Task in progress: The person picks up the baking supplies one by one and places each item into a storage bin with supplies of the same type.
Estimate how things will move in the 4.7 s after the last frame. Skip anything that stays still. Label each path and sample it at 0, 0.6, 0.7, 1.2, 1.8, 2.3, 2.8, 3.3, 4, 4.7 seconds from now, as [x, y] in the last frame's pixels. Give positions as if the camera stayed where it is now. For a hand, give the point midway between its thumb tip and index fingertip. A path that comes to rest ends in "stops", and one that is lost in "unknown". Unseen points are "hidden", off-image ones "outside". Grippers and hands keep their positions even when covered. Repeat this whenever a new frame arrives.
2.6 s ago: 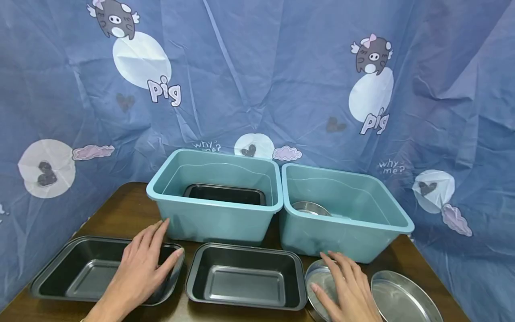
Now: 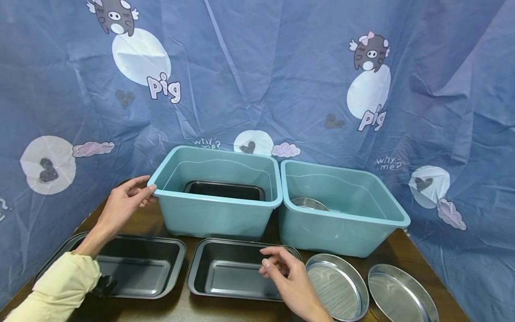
right hand: [258, 251] [252, 251] [249, 251] [240, 249] [224, 252] [214, 257] [203, 262] [191, 269] [176, 281] [175, 275]

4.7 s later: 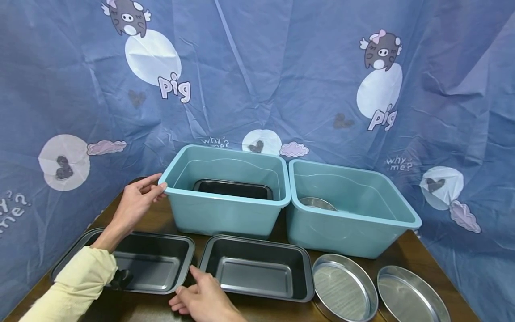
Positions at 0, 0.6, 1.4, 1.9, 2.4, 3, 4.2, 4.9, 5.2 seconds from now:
dark metal loaf pan: [126, 263] [126, 263] [125, 263] [125, 261] [133, 259] [140, 257] [164, 246] [175, 247] [180, 247]
right hand: [184, 272] [183, 269] [183, 266] [184, 263] [190, 254] [195, 250] [213, 242] [227, 244] [234, 246]

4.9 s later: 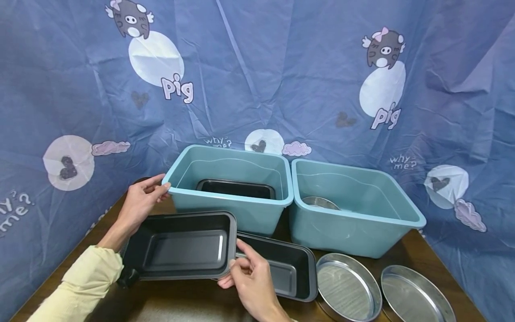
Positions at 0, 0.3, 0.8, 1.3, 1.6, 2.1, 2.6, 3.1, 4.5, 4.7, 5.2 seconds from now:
dark metal loaf pan: [179, 246] [184, 246] [195, 244] [202, 245] [207, 244] [212, 245] [215, 240] [217, 232] [237, 196] [238, 193] [239, 184]
right hand: [230, 243] [237, 245] [248, 246] [257, 247] [264, 248] [271, 249] [276, 246] [280, 241] [294, 212] [294, 209] [294, 201]

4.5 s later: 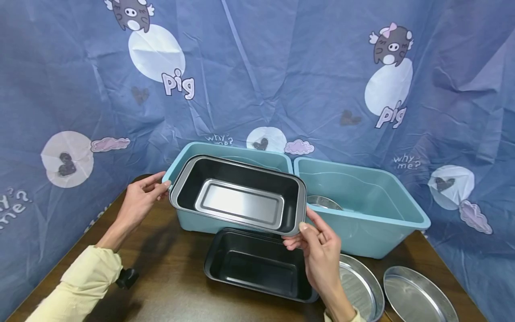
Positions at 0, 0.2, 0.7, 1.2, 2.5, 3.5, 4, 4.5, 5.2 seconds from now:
dark metal loaf pan: [239, 196] [239, 192] [240, 183] [241, 175] [240, 166] [235, 187] stops
right hand: [297, 212] [297, 209] [296, 201] [295, 191] [285, 174] [277, 174] [281, 187] [291, 201] [296, 224]

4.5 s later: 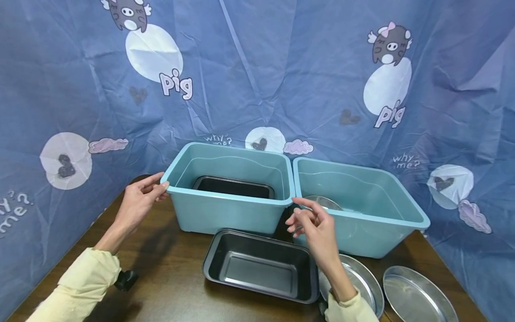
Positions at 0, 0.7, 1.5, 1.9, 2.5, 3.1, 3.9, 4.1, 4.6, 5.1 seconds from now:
right hand: [289, 202] [294, 224] [308, 240] [317, 246] [320, 263] [319, 274] [311, 277] stops

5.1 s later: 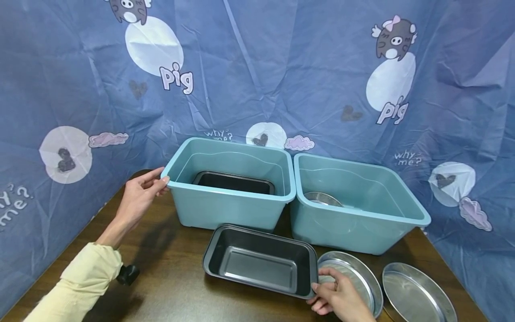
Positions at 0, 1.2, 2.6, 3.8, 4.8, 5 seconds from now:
dark metal loaf pan: [261, 261] [262, 263] [266, 256] [260, 245] [258, 233] [260, 227]
right hand: [308, 274] [314, 265] [319, 260] [320, 251] [322, 241] [323, 238]

